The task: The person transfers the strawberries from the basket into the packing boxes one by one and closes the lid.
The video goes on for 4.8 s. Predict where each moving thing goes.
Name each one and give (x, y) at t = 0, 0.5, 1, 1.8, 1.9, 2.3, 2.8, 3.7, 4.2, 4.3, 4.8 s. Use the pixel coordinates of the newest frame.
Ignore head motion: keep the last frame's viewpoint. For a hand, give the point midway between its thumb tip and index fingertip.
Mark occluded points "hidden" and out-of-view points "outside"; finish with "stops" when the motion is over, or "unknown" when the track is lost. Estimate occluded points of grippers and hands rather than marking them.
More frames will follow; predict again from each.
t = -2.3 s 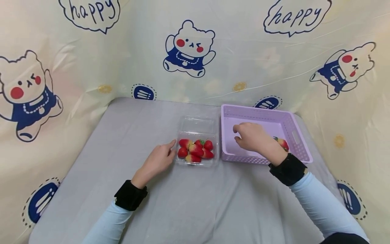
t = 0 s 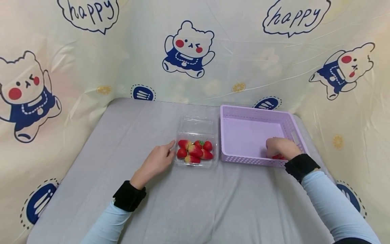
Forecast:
red strawberry: hidden hidden (268, 155) (256, 146) (255, 145) (251, 144) (246, 144) (240, 143) (236, 142) (235, 142) (229, 145)

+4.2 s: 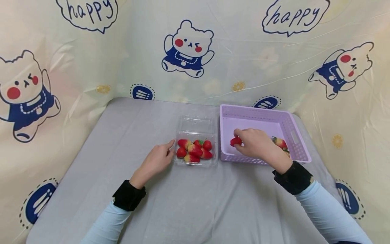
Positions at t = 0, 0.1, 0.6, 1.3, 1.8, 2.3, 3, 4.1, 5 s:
red strawberry: (236, 142) (235, 142) (228, 144) (217, 147) (210, 151) (206, 154) (204, 157) stops
right hand: (229, 144) (227, 144) (222, 146) (210, 148) (204, 152) (200, 156) (199, 158) (200, 160) (202, 155)

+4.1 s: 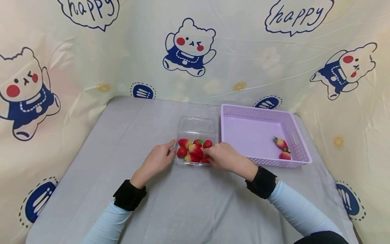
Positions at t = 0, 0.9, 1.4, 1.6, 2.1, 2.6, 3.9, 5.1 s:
right hand: (200, 160) (203, 155) (212, 147) (218, 143) (230, 137) (245, 131) (269, 142) unknown

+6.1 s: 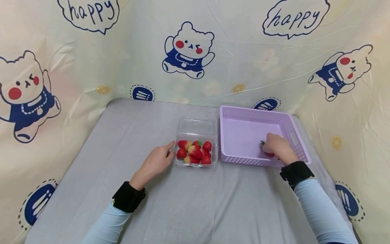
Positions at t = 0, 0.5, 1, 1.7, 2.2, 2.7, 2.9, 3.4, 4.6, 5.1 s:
red and yellow strawberry with green leaves: (268, 148) (261, 142) (255, 138) (248, 138) (243, 137) (238, 138) (235, 138) (229, 139) (208, 144) (206, 149)
right hand: (262, 147) (255, 142) (249, 139) (241, 139) (235, 138) (230, 138) (227, 138) (220, 139) (201, 146) (198, 150)

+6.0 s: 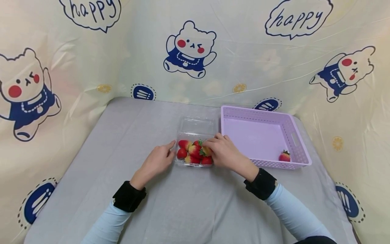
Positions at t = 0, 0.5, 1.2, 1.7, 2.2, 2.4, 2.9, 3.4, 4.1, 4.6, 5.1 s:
right hand: (201, 150) (201, 151) (206, 145) (210, 144) (219, 140) (223, 140) (237, 142) (252, 146) (267, 153) (277, 156) (276, 156)

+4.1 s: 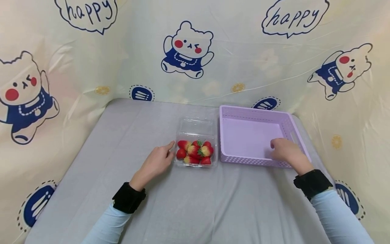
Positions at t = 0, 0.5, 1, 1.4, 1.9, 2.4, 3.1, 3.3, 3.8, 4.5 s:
red strawberry with green leaves: hidden hidden hidden (272, 152) (269, 150) (268, 150) (267, 143) (264, 142) (259, 139) (250, 138)
right hand: (266, 152) (276, 155) (275, 155) (268, 151) (264, 147) (261, 148) (259, 144) (257, 144) (252, 140) (243, 139)

